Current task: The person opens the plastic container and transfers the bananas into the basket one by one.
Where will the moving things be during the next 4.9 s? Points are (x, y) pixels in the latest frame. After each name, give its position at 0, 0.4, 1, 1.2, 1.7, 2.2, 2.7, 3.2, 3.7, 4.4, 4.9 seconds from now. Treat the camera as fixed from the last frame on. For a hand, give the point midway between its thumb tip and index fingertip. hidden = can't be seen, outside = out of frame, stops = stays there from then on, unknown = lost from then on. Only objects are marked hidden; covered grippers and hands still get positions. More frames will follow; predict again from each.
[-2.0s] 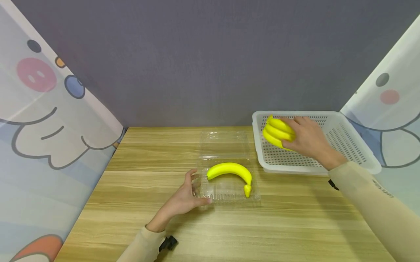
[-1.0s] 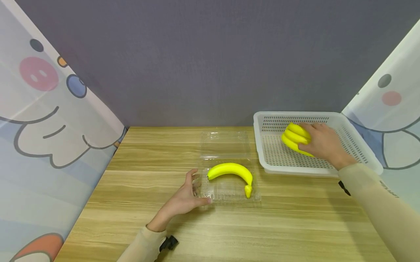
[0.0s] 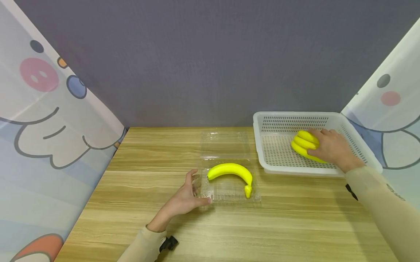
bunch of three yellow bananas: (310, 147) (312, 148) (320, 149) (322, 150) (324, 150) stops
right hand: (313, 142) (315, 142) (323, 144) (326, 145) (328, 146) (329, 143) (322, 137) (312, 131) (302, 134) (288, 142) (274, 149)

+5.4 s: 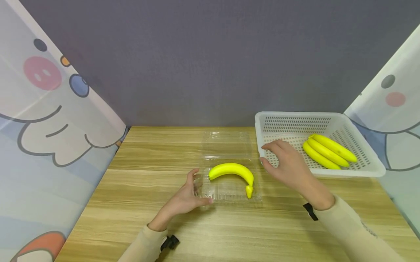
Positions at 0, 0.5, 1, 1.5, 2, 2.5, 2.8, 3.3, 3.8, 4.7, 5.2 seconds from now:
single yellow banana: (236, 169) (236, 169) (236, 169) (236, 169) (236, 169) (236, 169) (235, 168) (234, 170) (232, 174) (230, 177) (230, 177)
right hand: (265, 156) (254, 158) (244, 160) (235, 163) (231, 166) (228, 169) (227, 171) (226, 173) (221, 178) (217, 183) (217, 182)

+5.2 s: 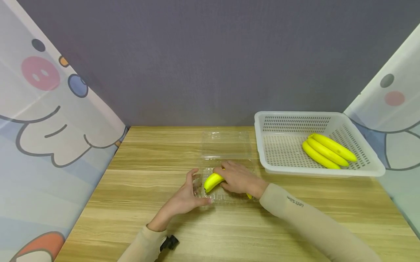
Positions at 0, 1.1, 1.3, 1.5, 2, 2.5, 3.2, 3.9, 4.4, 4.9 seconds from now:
single yellow banana: (230, 177) (230, 176) (230, 176) (230, 176) (228, 173) (229, 170) (233, 168) (238, 167) (242, 166) (250, 161)
right hand: (217, 182) (218, 183) (218, 183) (218, 182) (217, 179) (218, 175) (221, 173) (226, 170) (231, 170) (241, 165)

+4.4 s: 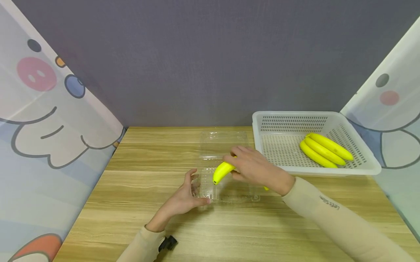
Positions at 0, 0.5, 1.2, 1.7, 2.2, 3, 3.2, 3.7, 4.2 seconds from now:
single yellow banana: (240, 166) (248, 161) (257, 153) (261, 149) (266, 143) (275, 139) (276, 138) (282, 136) (287, 136)
right hand: (229, 170) (239, 165) (248, 156) (253, 151) (260, 146) (268, 142) (270, 142) (275, 138) (281, 137)

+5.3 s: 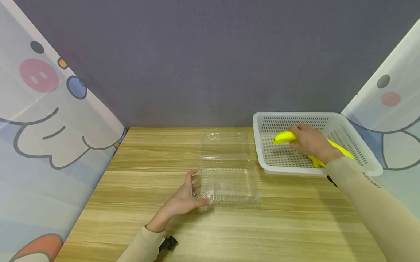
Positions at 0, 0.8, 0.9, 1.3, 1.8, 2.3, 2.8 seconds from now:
single yellow banana: (298, 138) (301, 143) (300, 143) (300, 144) (296, 145) (290, 146) (290, 146)

